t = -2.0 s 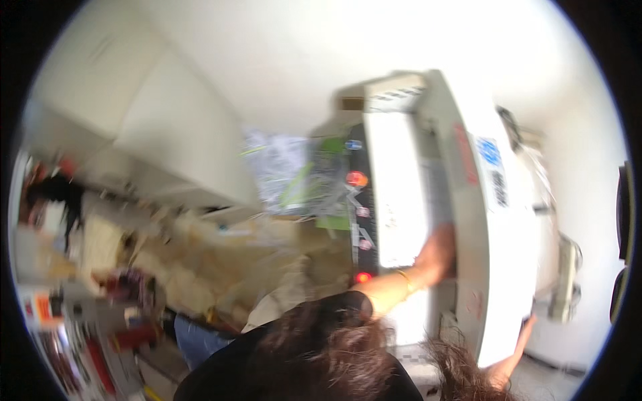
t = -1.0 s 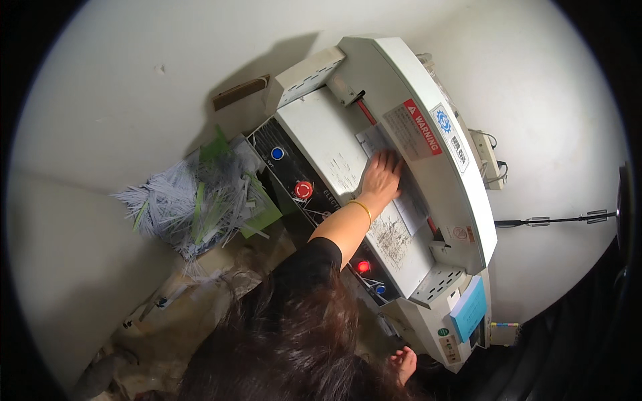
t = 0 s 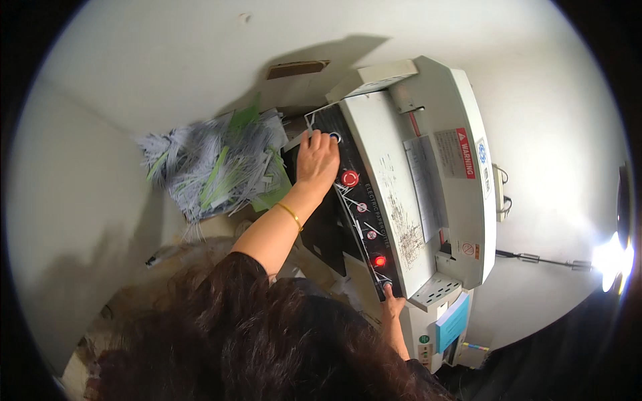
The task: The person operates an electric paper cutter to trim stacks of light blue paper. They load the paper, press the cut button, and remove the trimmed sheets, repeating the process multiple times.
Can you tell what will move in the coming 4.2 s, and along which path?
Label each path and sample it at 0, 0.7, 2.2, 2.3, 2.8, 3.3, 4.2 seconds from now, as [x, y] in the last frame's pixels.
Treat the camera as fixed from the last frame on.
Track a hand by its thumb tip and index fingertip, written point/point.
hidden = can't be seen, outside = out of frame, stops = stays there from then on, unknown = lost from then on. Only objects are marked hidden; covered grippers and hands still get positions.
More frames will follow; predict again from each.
left hand: [332, 152]/[332, 139] [333, 158]/[334, 137] [324, 161]/[327, 136] [321, 160]/[324, 134] [318, 163]/[323, 134] [319, 164]/[322, 135] [399, 165]/[407, 122]
right hand: [387, 285]/[395, 282] [389, 281]/[396, 287] [379, 279]/[393, 281] [378, 277]/[392, 278] [376, 279]/[393, 284] [375, 280]/[394, 291] [415, 228]/[421, 234]

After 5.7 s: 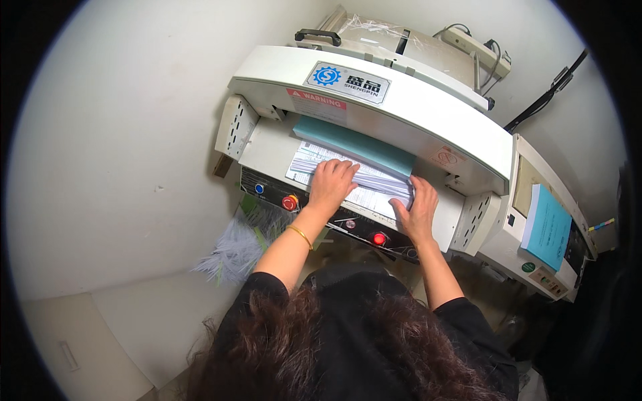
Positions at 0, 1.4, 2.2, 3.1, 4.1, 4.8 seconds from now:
light blue paper stack: [355, 143] [355, 143] [355, 143] [355, 143] [360, 136] [350, 127]
white printed sheets: [349, 183] [351, 187] [347, 186] [350, 182] [344, 179] [336, 169]
bunch of white paper strips: [359, 172] [354, 167] [157, 198] hidden hidden hidden
left hand: [355, 187]/[357, 169] [318, 153]/[322, 150] [176, 235]/[178, 233] [291, 236]/[288, 220] [380, 198]/[372, 174] [381, 175]/[377, 175]
right hand: [396, 200]/[414, 179] [403, 208]/[406, 199] [408, 203]/[406, 193] [409, 204]/[410, 190] [415, 153]/[418, 158] [388, 158]/[386, 162]

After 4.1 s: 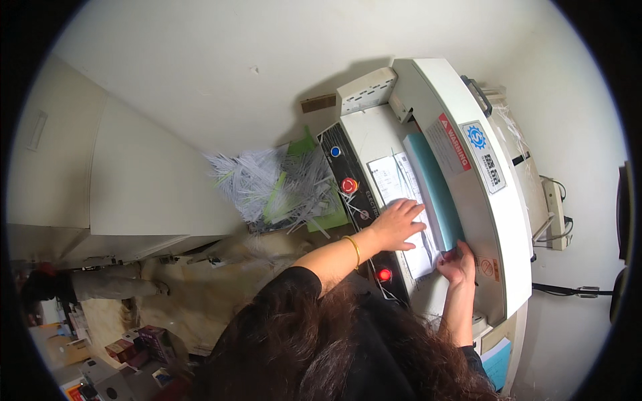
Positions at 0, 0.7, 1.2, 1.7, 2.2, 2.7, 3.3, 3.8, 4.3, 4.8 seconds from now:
light blue paper stack: [435, 190] [436, 178] [435, 180] [428, 189] [419, 230] [341, 375] [258, 375] [266, 391] hidden hidden
light blue paper stack: [496, 363] [496, 363] [496, 363] [496, 363] [496, 363] [496, 363] [496, 363] [496, 363] [496, 363] [482, 371]
white printed sheets: [403, 211] [401, 198] [401, 201] [382, 210] [377, 184] [408, 200] [411, 205] stops
left hand: [411, 247]/[423, 227] [426, 233]/[423, 230] [408, 238]/[416, 231] [390, 243]/[402, 237] [374, 249]/[385, 246] [398, 227]/[421, 216] [386, 293]/[398, 290] [380, 352]/[387, 346] [442, 391]/[458, 392] [462, 378]/[471, 379]
right hand: [458, 241]/[456, 245] [440, 225]/[434, 226] [448, 230]/[434, 229] [438, 239]/[423, 241] [404, 278]/[398, 269] outside/[311, 389] [243, 371]/[246, 366] [265, 372]/[268, 365] outside [436, 392]/[436, 387]

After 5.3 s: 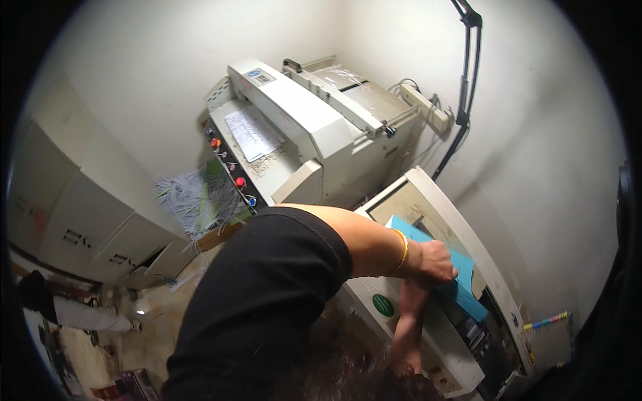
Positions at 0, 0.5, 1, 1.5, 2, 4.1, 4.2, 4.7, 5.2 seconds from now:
light blue paper stack: [441, 269] [303, 240] [191, 213] [231, 169] [253, 161] [286, 133] [283, 132] [323, 102] [329, 103]
white printed sheets: [254, 133] [254, 133] [254, 133] [254, 133] [265, 125] [278, 140] [275, 141] [282, 134] hidden
left hand: [435, 279]/[440, 271] [280, 221]/[274, 215] [164, 189]/[175, 198] [235, 158]/[242, 143] [269, 150]/[280, 138] [266, 159]/[278, 139] [262, 161]/[275, 144] [274, 148]/[284, 137] [287, 140]/[294, 132]
right hand: [426, 273]/[424, 259] [353, 265]/[336, 250] [222, 220]/[228, 217] [249, 177]/[253, 176] [257, 172]/[267, 172] [285, 134]/[286, 135] [282, 144]/[281, 145] [293, 148]/[298, 145] [300, 145]/[308, 143]

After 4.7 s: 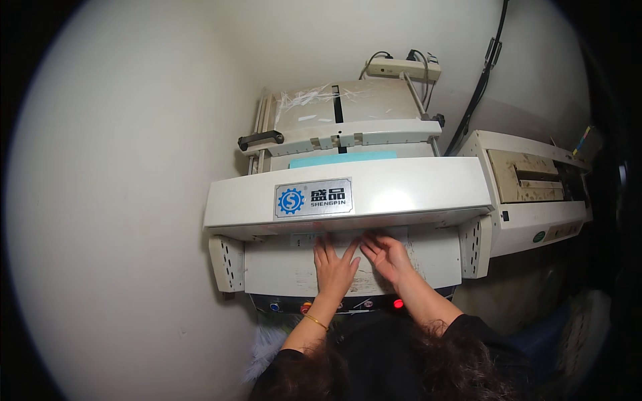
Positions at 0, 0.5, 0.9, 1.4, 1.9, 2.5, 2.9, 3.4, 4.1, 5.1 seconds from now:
light blue paper stack: [343, 162] [342, 156] [343, 156] [344, 157] [343, 157] [343, 156] [343, 155] [341, 158] [342, 154] [341, 148]
left hand: [357, 259]/[356, 239] [350, 237]/[347, 223] [339, 238]/[327, 228] [309, 228]/[308, 222] [307, 225]/[308, 221] [307, 223]/[306, 218] [304, 222]/[308, 219] [305, 226]/[307, 222] [307, 221]/[311, 220] [310, 213]/[316, 213]
right hand: [378, 237]/[372, 229] [377, 227]/[375, 216] [401, 227]/[399, 216] [393, 216]/[394, 211] [396, 217]/[391, 214] [398, 215]/[395, 210] [397, 216]/[395, 213] [395, 215]/[394, 213] [401, 211]/[395, 208] [402, 205]/[393, 205]

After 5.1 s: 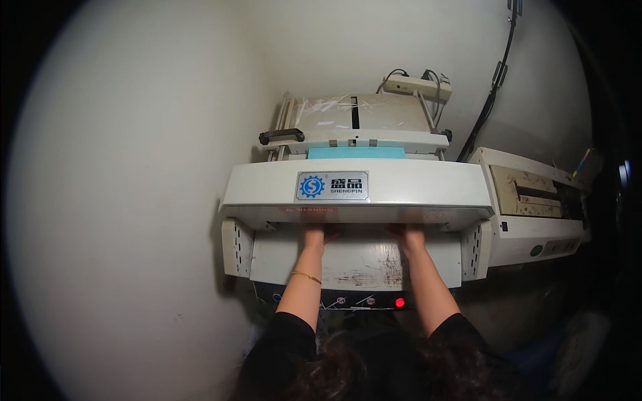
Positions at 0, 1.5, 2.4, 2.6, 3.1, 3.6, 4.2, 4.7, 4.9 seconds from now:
left hand: [321, 210]/[326, 212] [288, 309]/[282, 292] [294, 302]/[279, 285] [293, 300]/[279, 285] [295, 301]/[279, 284] [294, 304]/[279, 285] stops
right hand: [408, 211]/[399, 211] [445, 288]/[456, 276] [438, 278]/[444, 273] [439, 278]/[444, 272] [440, 279]/[445, 273] [438, 280]/[443, 275] [437, 277]/[455, 267] [445, 274]/[449, 269] [441, 281]/[447, 272]

